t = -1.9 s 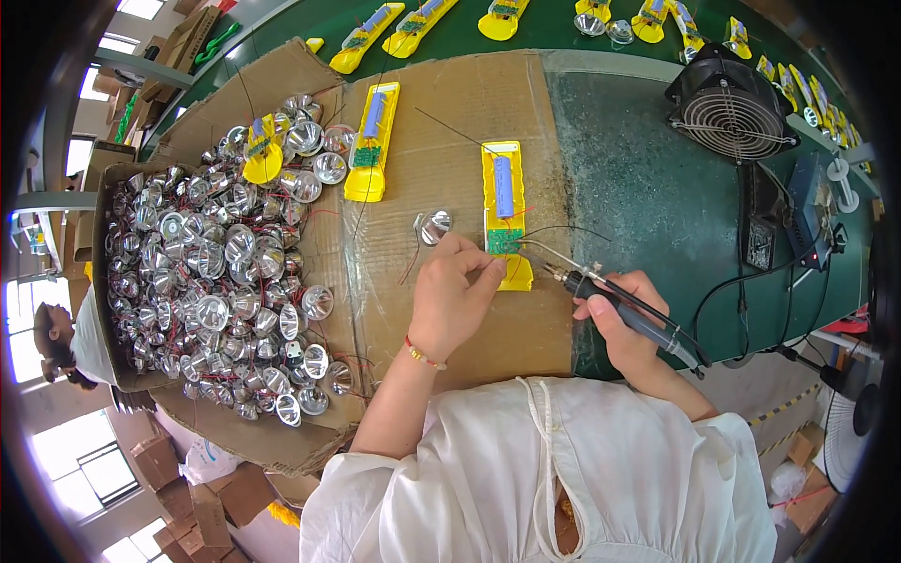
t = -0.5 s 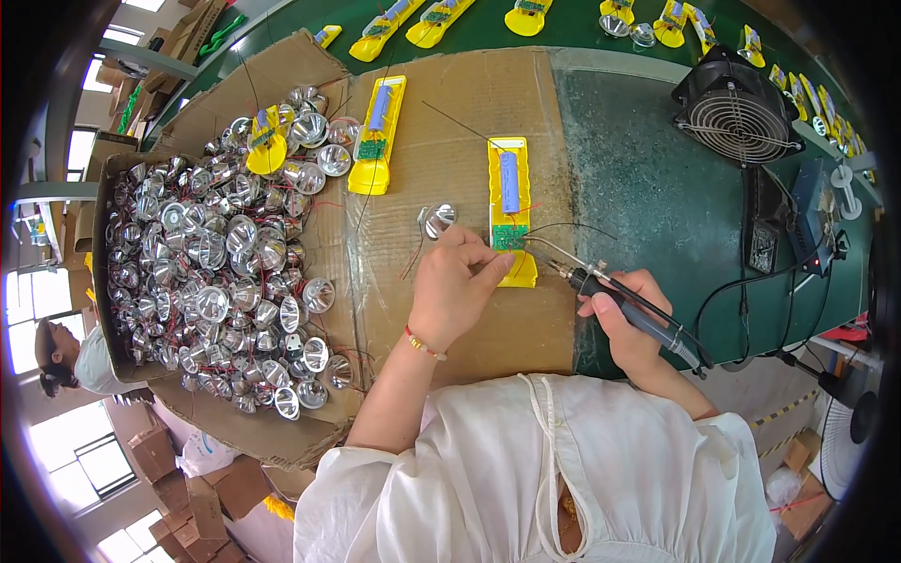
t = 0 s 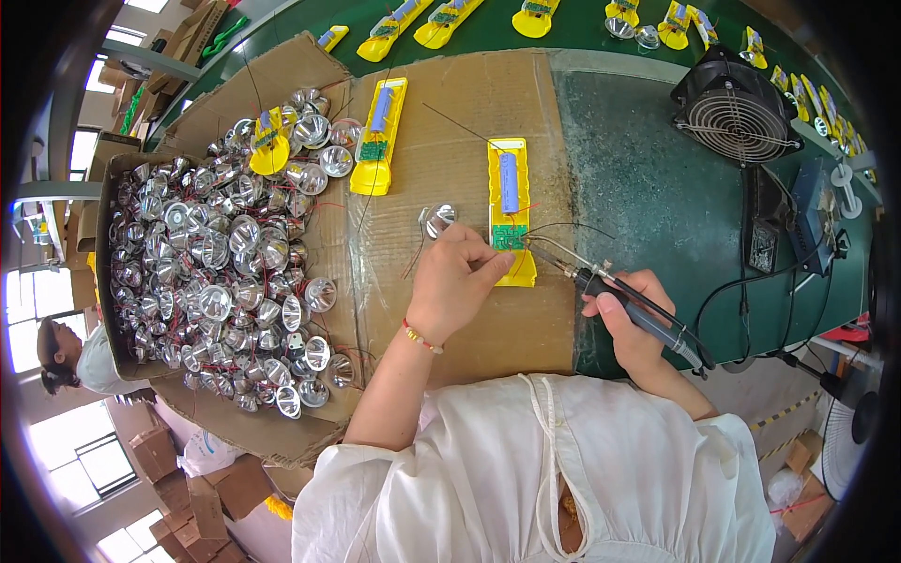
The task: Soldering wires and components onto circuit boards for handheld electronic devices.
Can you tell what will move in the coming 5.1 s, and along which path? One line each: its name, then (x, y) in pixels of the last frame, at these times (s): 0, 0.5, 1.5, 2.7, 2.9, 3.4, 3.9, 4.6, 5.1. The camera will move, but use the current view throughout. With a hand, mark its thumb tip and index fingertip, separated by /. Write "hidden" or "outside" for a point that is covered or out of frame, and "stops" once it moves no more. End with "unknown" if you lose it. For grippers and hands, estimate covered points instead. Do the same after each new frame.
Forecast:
soldering iron: (629, 308) (634, 310) (624, 302) (661, 294) (657, 295) (662, 272) (662, 288) (663, 300) (635, 290)
yellow housing with circuit board: (510, 211) (510, 211) (510, 211) outside outside outside stops
left hand: (506, 256)/(495, 261) (503, 264)/(494, 265) (497, 252)/(490, 260) (547, 14)/(525, 8) (544, 34)/(523, 32) (488, 284)/(482, 289) (408, 212)/(410, 201) (485, 223)/(478, 225) (515, 231)/(506, 233)
right hand: (602, 293)/(609, 288) (609, 294)/(615, 288) (595, 286)/(600, 281) (626, 269)/(639, 270) (623, 272)/(634, 269) (642, 255)/(647, 251) (646, 266)/(648, 266) (643, 280)/(648, 276) (604, 274)/(611, 267)

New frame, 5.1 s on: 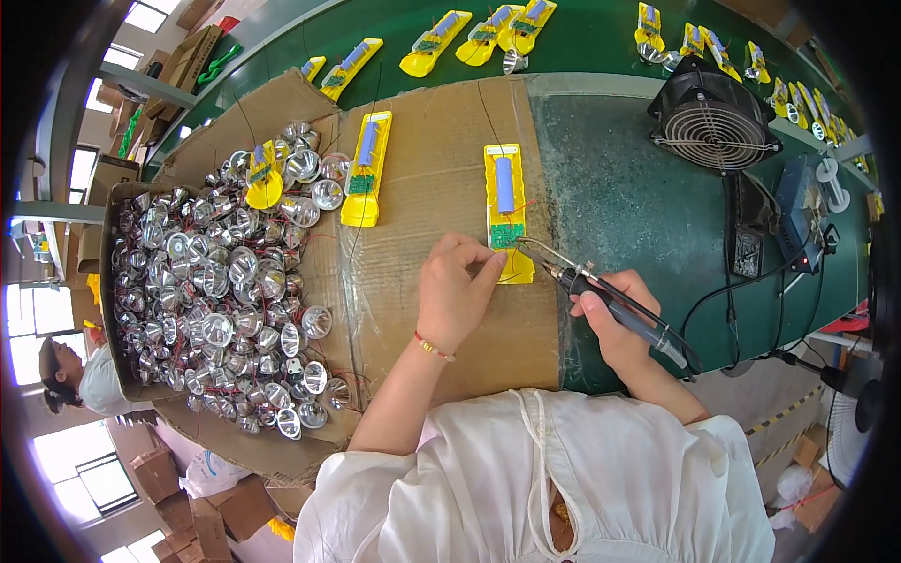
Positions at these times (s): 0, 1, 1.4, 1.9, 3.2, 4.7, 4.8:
soldering iron: (617, 307) (632, 307) (616, 299) (624, 300) (646, 308) (618, 326) (616, 325)
yellow housing with circuit board: (486, 35) (486, 35) (486, 35) (486, 35) (515, 53) (483, 229) (483, 229)
left hand: (499, 256)/(491, 258) (494, 275)/(492, 265) (492, 249)/(483, 257) (496, 250)/(486, 256) (512, 100)/(499, 109) (467, 279)/(465, 280) (469, 276)/(467, 277)
right hand: (585, 293)/(592, 286) (607, 293)/(613, 289) (583, 282)/(587, 279) (595, 282)/(600, 276) (613, 286)/(622, 281) (590, 311)/(599, 299) (583, 312)/(593, 301)

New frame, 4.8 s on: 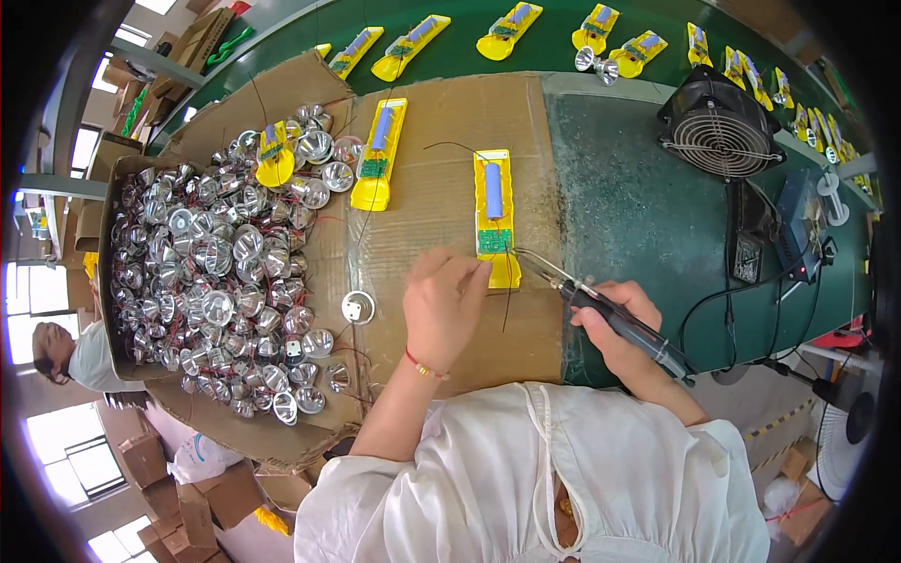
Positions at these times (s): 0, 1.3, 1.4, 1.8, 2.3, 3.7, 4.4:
soldering iron: (621, 320) (628, 312) (626, 312) (609, 304) (603, 301) (651, 299) (650, 303)
yellow housing with circuit board: (494, 218) (494, 218) (494, 218) (494, 218) (494, 218) (495, 39) (546, 30)
yellow housing with circuit board: (510, 31) (510, 31) (510, 31) (510, 31) (510, 31) (510, 31) (539, 134)
silver reflector cup: hidden (473, 306) (473, 306) (473, 306) (473, 306) (473, 90) (502, 52)
left hand: (479, 264)/(476, 266) (483, 275)/(475, 269) (482, 273)/(474, 269) (483, 262)/(476, 266) (482, 261)/(475, 271) (473, 64)/(462, 69) (523, 219)/(498, 186)
right hand: (590, 305)/(599, 295) (597, 293)/(604, 288) (595, 293)/(601, 290) (575, 287)/(581, 283) (566, 287)/(573, 286) (622, 280)/(630, 277) (618, 283)/(626, 277)

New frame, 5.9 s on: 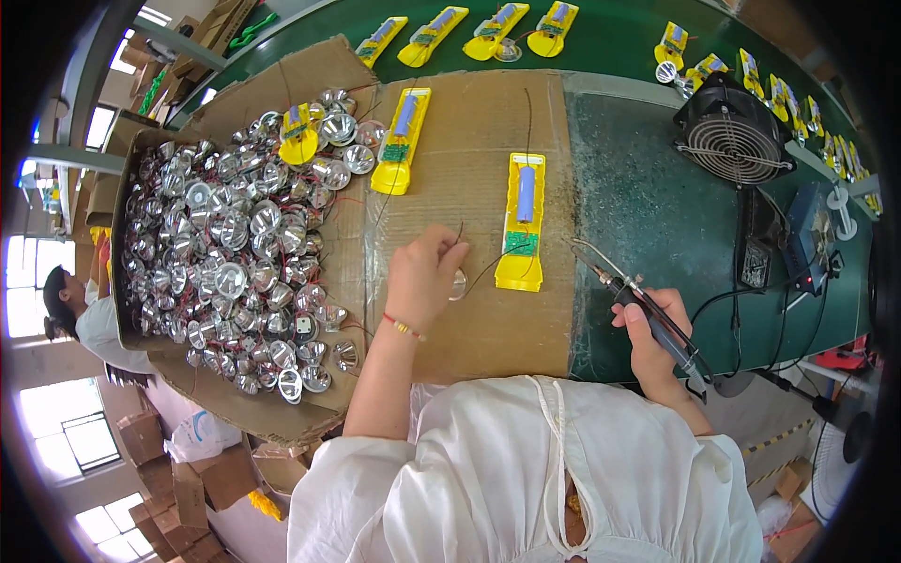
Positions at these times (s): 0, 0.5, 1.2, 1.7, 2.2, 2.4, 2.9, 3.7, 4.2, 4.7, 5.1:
soldering iron: (652, 318) (642, 328) (629, 318) (637, 313) (631, 313) (626, 307) (630, 309) (644, 314) (628, 303) (626, 308) (656, 313)
left hand: (462, 247)/(454, 245) (506, 262)/(500, 264) (507, 266)/(499, 268) (504, 264)/(497, 266) (509, 264)/(509, 263) (515, 267)/(511, 269) (515, 269)/(514, 272) (514, 270)/(511, 273) (514, 267)/(512, 270) (514, 269)/(512, 274) (511, 260)/(506, 266)
right hand: (631, 304)/(640, 299) (612, 313)/(620, 304) (594, 300)/(602, 296) (613, 294)/(619, 288) (600, 294)/(605, 292) (596, 288)/(599, 287) (598, 289)/(602, 285) (614, 291)/(618, 286) (597, 286)/(603, 284) (595, 291)/(600, 289) (627, 289)/(632, 287)

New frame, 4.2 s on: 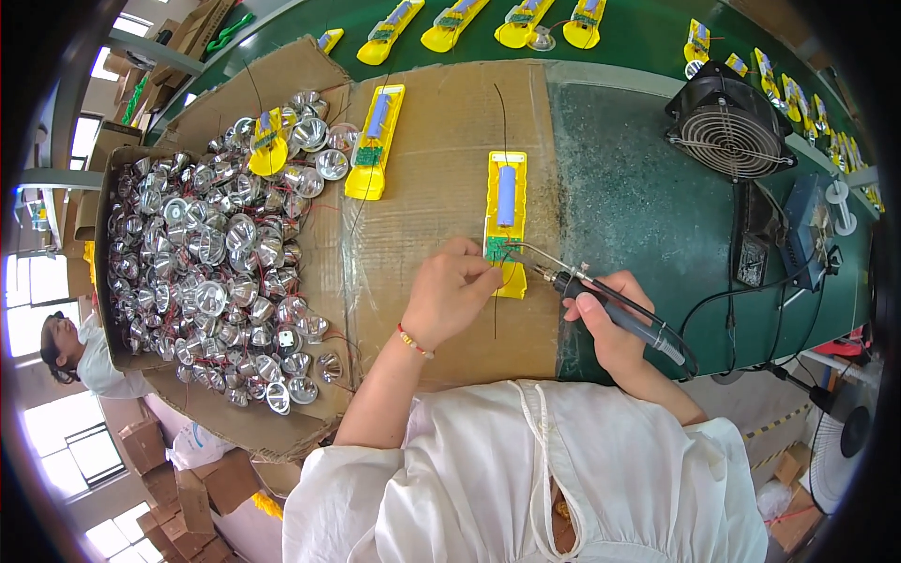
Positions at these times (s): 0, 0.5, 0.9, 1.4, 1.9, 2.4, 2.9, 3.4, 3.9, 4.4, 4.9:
soldering iron: (615, 310) (613, 315) (645, 318) (639, 317) (641, 317) (659, 300) (652, 327) (603, 346) (605, 343) (621, 342) (607, 348)
yellow housing with circuit board: (505, 224) (505, 224) (507, 218) (656, 43) (679, 50) stops
yellow housing with circuit board: (524, 20) (524, 20) (524, 20) (524, 20) (550, 23) (487, 250) stops
left hand: (496, 273)/(494, 276) (496, 276)/(494, 280) (492, 267)/(488, 271) (634, 58)/(624, 55) (530, 69)/(518, 30) (373, 242)/(356, 219) (346, 214)/(337, 217) (470, 298)/(466, 299) (473, 295)/(469, 297) (425, 302)/(416, 294) (462, 293)/(460, 291)
right hand: (583, 293)/(588, 290) (581, 298)/(586, 295) (614, 294)/(619, 291) (605, 296)/(617, 289) (609, 297)/(620, 291) (640, 277)/(642, 273) (627, 304)/(634, 299) (566, 336)/(575, 325) (575, 327)/(581, 321) (594, 323)/(600, 317) (576, 331)/(582, 325)

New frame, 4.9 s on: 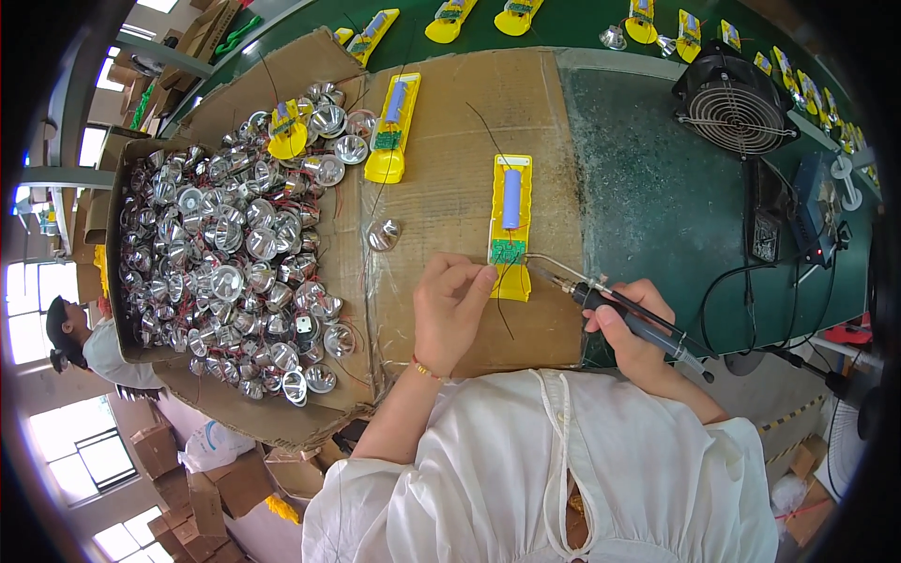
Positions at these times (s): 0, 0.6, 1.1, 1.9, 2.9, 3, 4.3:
soldering iron: (633, 321) (617, 302) (636, 305) (672, 296) (684, 282) (684, 281) (676, 292)
yellow housing with circuit board: (510, 227) (510, 227) (510, 225) (616, 12) stops
yellow housing with circuit board: (450, 17) (450, 17) (450, 17) (477, 3) (530, 203) stops
silver reflector cup: (474, 314) (474, 314) (481, 318) (602, 39) stops
silver reflector cup: (383, 234) (383, 234) (383, 234) (383, 234) (383, 234) (383, 234) (488, 256)
left hand: (485, 271)/(482, 269) (489, 271)/(487, 274) (481, 271)/(479, 276) (521, 11)/(508, 12) (411, 294)/(396, 288) (406, 293)/(396, 285) (478, 245)/(473, 230)
right hand: (602, 304)/(607, 299) (584, 287)/(589, 284) (609, 286)/(615, 282) (637, 276)/(652, 270) (663, 254)/(665, 251) (663, 254)/(665, 250) (655, 268)/(657, 265)

